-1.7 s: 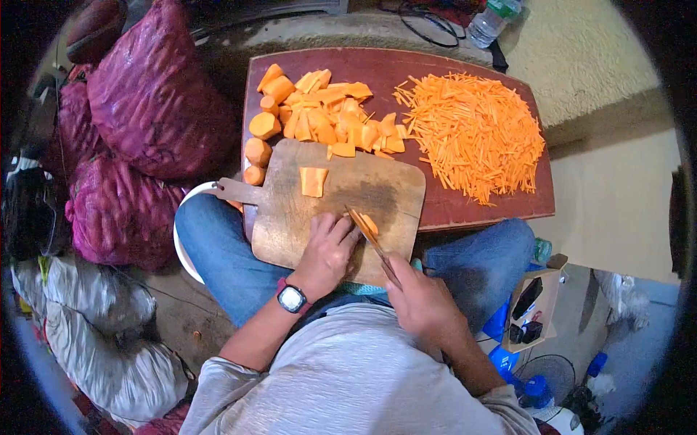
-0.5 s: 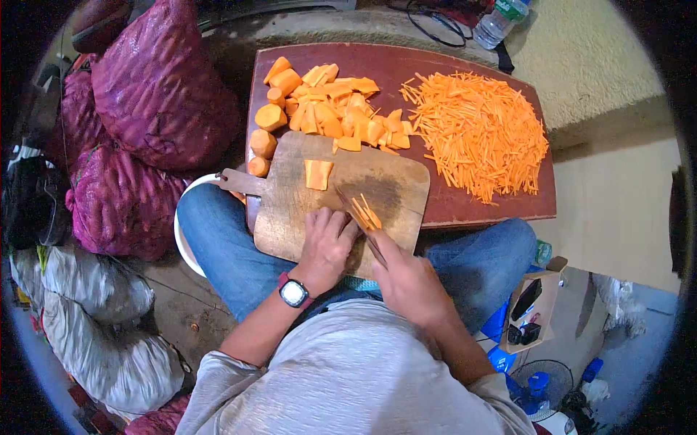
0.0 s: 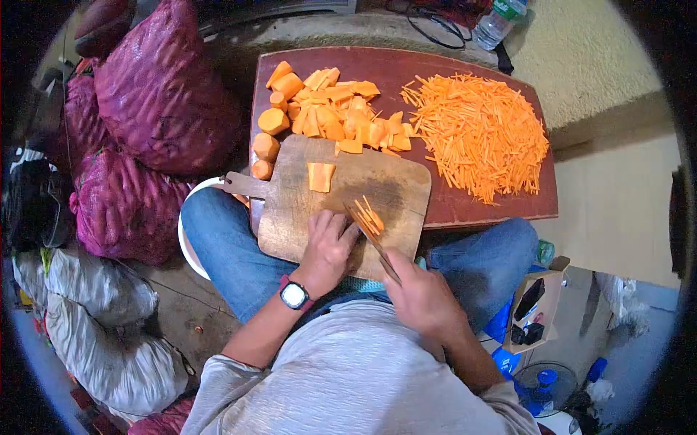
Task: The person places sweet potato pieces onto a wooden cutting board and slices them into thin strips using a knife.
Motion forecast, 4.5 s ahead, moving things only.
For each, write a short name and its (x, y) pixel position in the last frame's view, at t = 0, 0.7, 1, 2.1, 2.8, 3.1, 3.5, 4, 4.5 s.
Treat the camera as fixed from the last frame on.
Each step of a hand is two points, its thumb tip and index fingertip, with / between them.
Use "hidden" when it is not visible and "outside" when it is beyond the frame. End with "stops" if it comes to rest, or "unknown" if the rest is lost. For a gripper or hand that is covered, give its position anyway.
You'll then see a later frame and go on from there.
cleaver knife with wooden handle: (372, 239) (373, 246) (365, 233) (365, 240) (393, 237) (388, 232) (382, 236) (443, 178) (453, 179)
left hand: (351, 246)/(359, 221) (350, 252)/(354, 226) (350, 254)/(352, 227) (348, 246)/(352, 226) (372, 247)/(376, 225) (372, 244)/(376, 223) (351, 218)/(351, 210) (333, 206)/(333, 202) (346, 203)/(344, 190)
right hand: (388, 282)/(386, 250) (385, 281)/(384, 254) (382, 272)/(380, 245) (380, 276)/(380, 251) (404, 269)/(404, 244) (401, 264)/(400, 240) (398, 275)/(399, 246) (458, 202)/(458, 185) (453, 192)/(463, 167)

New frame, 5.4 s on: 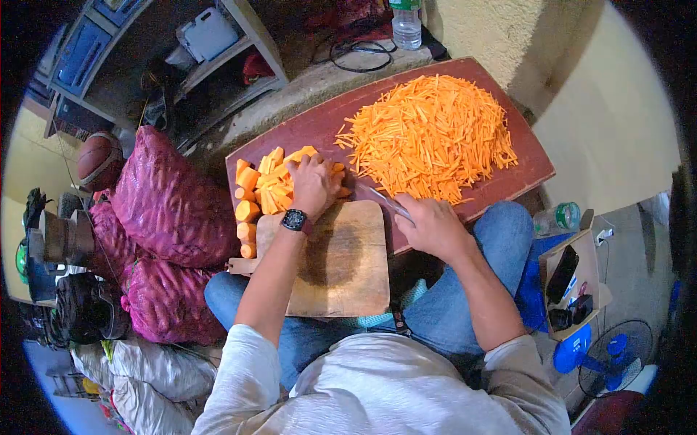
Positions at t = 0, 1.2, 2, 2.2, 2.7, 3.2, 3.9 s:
cleaver knife with wooden handle: (387, 202) (419, 152) (427, 154) (421, 156) (409, 164) (403, 171) (400, 175)
left hand: (337, 175)/(334, 166) (368, 151)/(374, 149) (372, 130)/(380, 128) (382, 141)/(384, 136) (302, 208)/(295, 192) (312, 200)/(310, 181) (303, 200)/(295, 192)
right hand: (400, 219)/(401, 204) (448, 150)/(435, 156) (439, 149)/(431, 155) (434, 153)/(427, 157) (416, 170)/(415, 166) (409, 174)/(405, 166) (405, 180)/(402, 171)

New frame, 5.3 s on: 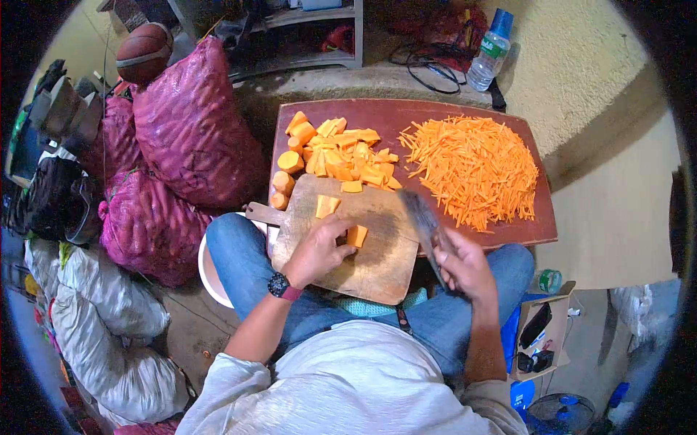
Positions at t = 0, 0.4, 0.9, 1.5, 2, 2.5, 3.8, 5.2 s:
cleaver knife with wooden handle: (427, 232) (395, 242) (383, 259) (372, 245) (375, 256) (365, 245) (367, 255) (365, 253)
small sweet potato slab: (356, 235) (360, 240) (366, 246) (365, 243) (369, 250) (367, 243) stops
left hand: (351, 250)/(353, 227) (363, 254)/(353, 235) (358, 263)/(360, 243) (356, 260)/(363, 244) (355, 262)/(363, 246) (353, 262)/(361, 244) stops
right hand: (435, 254)/(432, 231) (406, 271)/(404, 248) (396, 287)/(396, 262) (386, 278)/(385, 256) (386, 288)/(387, 267) (381, 277)/(380, 257) (379, 287)/(377, 264) (376, 282)/(376, 261)

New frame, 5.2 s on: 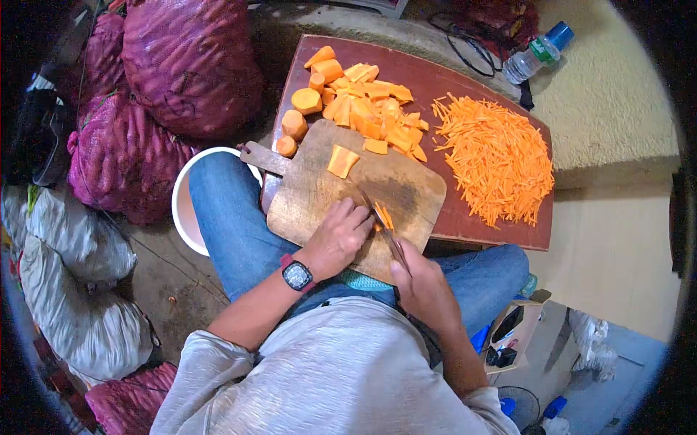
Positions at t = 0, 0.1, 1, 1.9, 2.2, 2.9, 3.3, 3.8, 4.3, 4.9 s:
cleaver knife with wooden handle: (386, 229) (380, 221) (388, 236) (386, 231) (386, 234) (391, 235) (397, 239) (386, 251) (498, 190) (403, 216)
wide tapered sweet potato slab: (343, 162) (343, 162) (343, 162) (343, 162) (343, 162) (343, 162) (343, 162) (343, 162) (346, 163) (381, 213)
left hand: (361, 237)/(372, 218) (362, 237)/(373, 217) (364, 237)/(370, 219) (358, 238)/(369, 216) (356, 243)/(369, 215) (366, 224)/(366, 215) (363, 224)/(367, 213) (351, 199)/(352, 194) (348, 182)/(344, 155) (383, 227)/(380, 198)
right hand: (393, 265)/(395, 240) (394, 258)/(393, 235) (396, 269)/(396, 244) (400, 266)/(398, 242) (398, 269)/(399, 245) (404, 272)/(404, 249) (410, 276)/(408, 256) (405, 288)/(404, 268) (496, 211)/(499, 195) (412, 252)/(408, 233)

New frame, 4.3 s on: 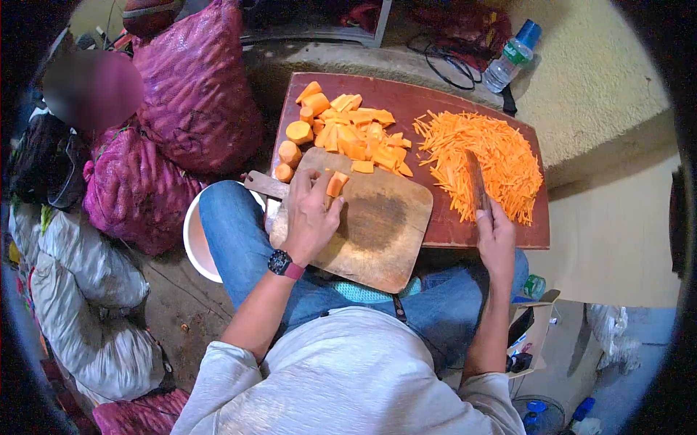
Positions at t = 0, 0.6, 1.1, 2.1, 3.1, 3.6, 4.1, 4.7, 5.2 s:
cleaver knife with wooden handle: (479, 190) (391, 225) (400, 225) (393, 252) (373, 228) (374, 229) (381, 242) (369, 227) (377, 245)
wide tapered sweet potato slab: (337, 184) (372, 225) (367, 217) (370, 229) stops
left hand: (338, 199)/(332, 175) (373, 237)/(368, 210) (349, 228)/(358, 210) (363, 251)/(371, 228) (359, 255)/(371, 230) (355, 256)/(370, 229) (353, 257)/(367, 228) stops
right hand: (480, 210)/(481, 196) (401, 256)/(398, 240) (407, 255)/(407, 237) (404, 281)/(405, 257) (387, 262)/(387, 241) (386, 259)/(385, 240) (390, 276)/(390, 259) (381, 257)/(380, 239) (388, 280)/(387, 263)

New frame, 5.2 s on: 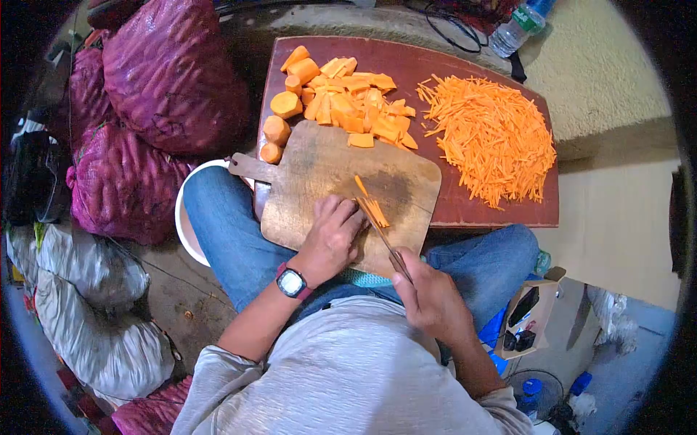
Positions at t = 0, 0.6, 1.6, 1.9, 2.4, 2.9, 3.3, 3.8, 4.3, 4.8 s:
cleaver knife with wooden handle: (381, 234) (364, 211) (364, 218) (377, 236) (360, 211) (372, 227) (369, 227) (362, 215) (373, 231) (373, 236)
right hand: (394, 274)/(392, 253) (380, 249)/(379, 224) (381, 256)/(380, 236) (387, 270)/(387, 249) (379, 247)/(376, 226) (388, 261)/(384, 240) (386, 265)/(386, 244) (382, 250)/(379, 232) (389, 268)/(389, 250) (392, 274)/(390, 250)

